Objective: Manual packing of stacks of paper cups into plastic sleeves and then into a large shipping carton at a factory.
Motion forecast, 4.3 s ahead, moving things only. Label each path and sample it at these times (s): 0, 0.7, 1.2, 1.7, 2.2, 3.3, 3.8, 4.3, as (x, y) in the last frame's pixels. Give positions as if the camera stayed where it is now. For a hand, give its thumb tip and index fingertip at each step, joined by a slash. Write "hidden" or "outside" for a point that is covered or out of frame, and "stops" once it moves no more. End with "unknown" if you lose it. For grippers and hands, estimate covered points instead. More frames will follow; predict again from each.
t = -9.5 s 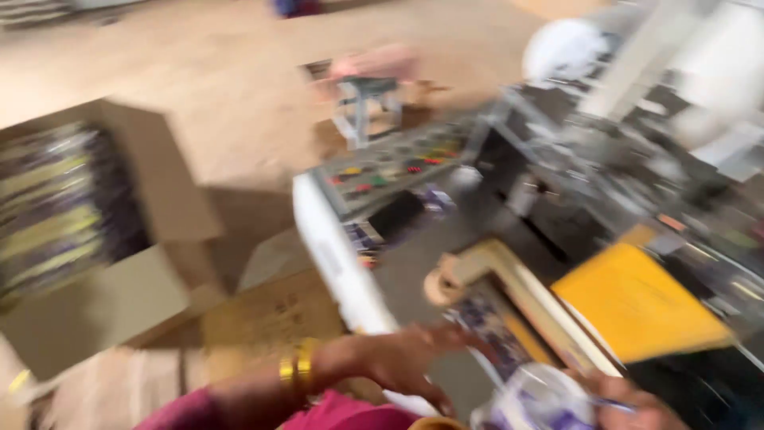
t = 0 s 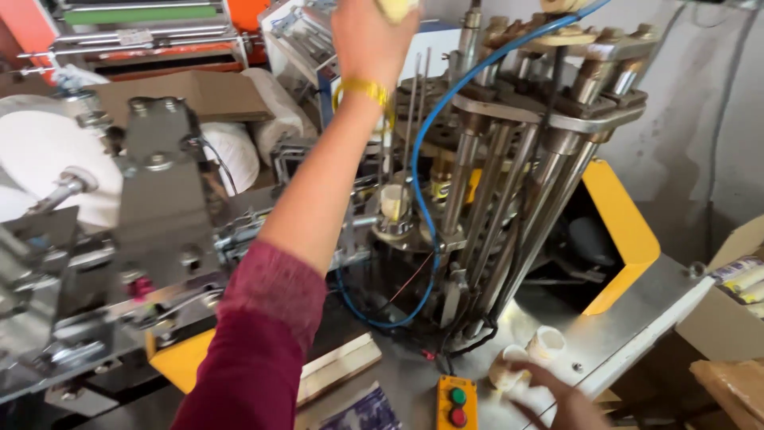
long stack of yellow paper cups: (398, 8) outside outside outside outside stops
short stack of yellow paper cups: hidden hidden hidden hidden (297, 397) outside stops
clear plastic sleeve with purple print: (356, 413) (356, 413) (356, 413) (356, 413) (356, 413) outside outside outside
left hand: (414, 16)/outside outside/(232, 422) outside outside/(228, 413) (264, 420)/(255, 389) outside outside outside
right hand: (534, 405)/(554, 356) (319, 419)/(321, 396) (309, 390)/(314, 383) (279, 413)/(285, 404) (315, 401)/(319, 395) outside (348, 407)/(342, 404) (388, 407)/(384, 409)

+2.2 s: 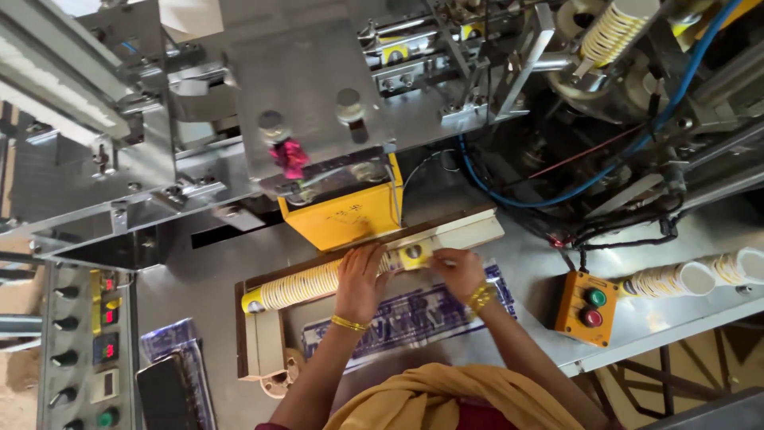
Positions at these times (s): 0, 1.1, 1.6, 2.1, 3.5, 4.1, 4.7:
short stack of yellow paper cups: (413, 254) (344, 310) stops
clear plastic sleeve with purple print: (408, 319) (401, 336) (397, 338) (385, 319) (389, 419) outside outside
left hand: (391, 274)/(383, 246) (372, 356)/(373, 347) (317, 356)/(314, 345) (267, 315)/(278, 308) (375, 401)/(375, 382) outside outside
right hand: (432, 262)/(434, 256) (423, 333)/(415, 301) (488, 285)/(482, 282) (530, 293)/(523, 293) (404, 388)/(400, 378) outside outside

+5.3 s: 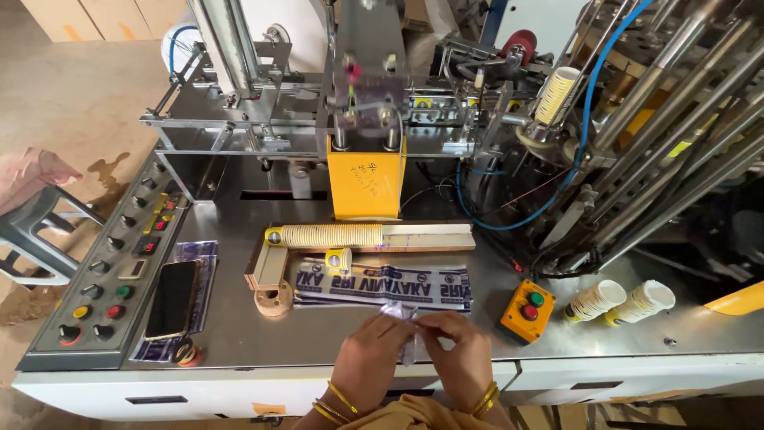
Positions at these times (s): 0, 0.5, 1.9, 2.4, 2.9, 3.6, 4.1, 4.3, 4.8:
long stack of yellow paper cups: (322, 235) (322, 235) (352, 248) (364, 232) (326, 244) (362, 338) outside outside outside
clear plastic sleeve with purple print: (406, 332) (417, 373) hidden hidden hidden (380, 255) (104, 343) outside outside
left hand: (397, 346)/(413, 324) (408, 352)/(409, 348) unknown
right hand: (421, 331)/(422, 321) (431, 358)/(426, 349) (382, 268)/(384, 267) (390, 263)/(392, 268) (422, 280)/(411, 279) (388, 253)/(390, 253) (157, 350)/(162, 352) outside outside

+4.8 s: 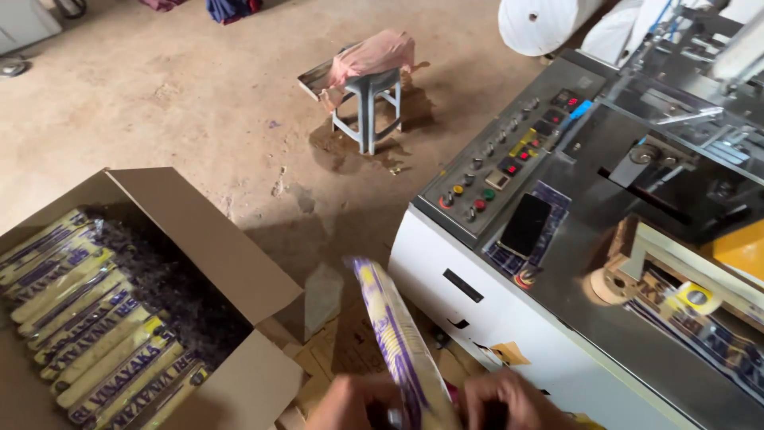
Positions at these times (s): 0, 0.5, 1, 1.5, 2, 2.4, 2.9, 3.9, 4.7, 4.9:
long stack of yellow paper cups: (402, 346) (402, 286) (399, 115) (387, 244) (379, 279) (345, 281) (316, 288) (282, 303) hidden hidden
clear plastic sleeve with purple print: (400, 340) (399, 284) (392, 102) (384, 243) (375, 268) (343, 279) (314, 287) (281, 300) hidden hidden
left hand: (402, 408)/(397, 403) (378, 295)/(375, 285) (297, 59)/(298, 59) (358, 241)/(372, 250) (359, 265)/(361, 249) (334, 280)/(328, 271) (321, 294)/(318, 289) (288, 329)/(267, 308) (275, 378)/(274, 361) (275, 323)/(279, 309)
right hand: (465, 426)/(488, 423) (414, 289)/(432, 283) (382, 66)/(384, 66) (412, 228)/(418, 226) (367, 257)/(362, 247) (348, 274)/(344, 263) (326, 296)/(329, 283) (302, 275)/(299, 284) (445, 273)/(440, 268) (424, 249)/(420, 243)

